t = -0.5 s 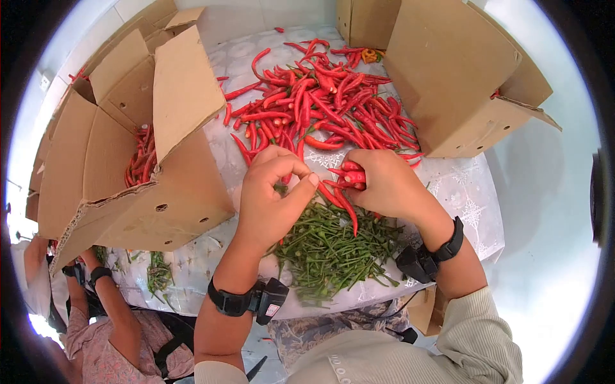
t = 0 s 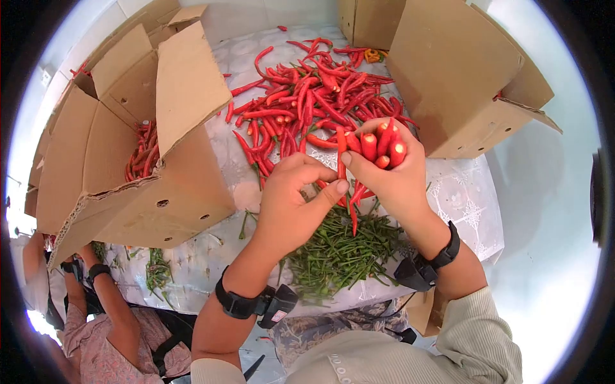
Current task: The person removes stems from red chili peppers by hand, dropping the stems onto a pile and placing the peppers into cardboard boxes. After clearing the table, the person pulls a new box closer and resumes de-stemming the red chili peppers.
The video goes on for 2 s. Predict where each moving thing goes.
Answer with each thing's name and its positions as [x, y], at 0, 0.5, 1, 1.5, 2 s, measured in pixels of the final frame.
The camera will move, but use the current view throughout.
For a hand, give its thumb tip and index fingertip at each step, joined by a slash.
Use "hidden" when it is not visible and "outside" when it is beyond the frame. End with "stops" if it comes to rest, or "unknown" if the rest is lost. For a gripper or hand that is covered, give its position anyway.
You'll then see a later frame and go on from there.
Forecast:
bunch of red chili peppers: [378, 151] [368, 159] [383, 153] [384, 152] [392, 155]
single orange-red chili pepper: [341, 156] [338, 165] [353, 150] [356, 153] [361, 154]
right hand: [344, 156]/[360, 137] [330, 171]/[348, 142] [340, 156]/[357, 136] [342, 160]/[358, 138] [345, 162]/[364, 137]

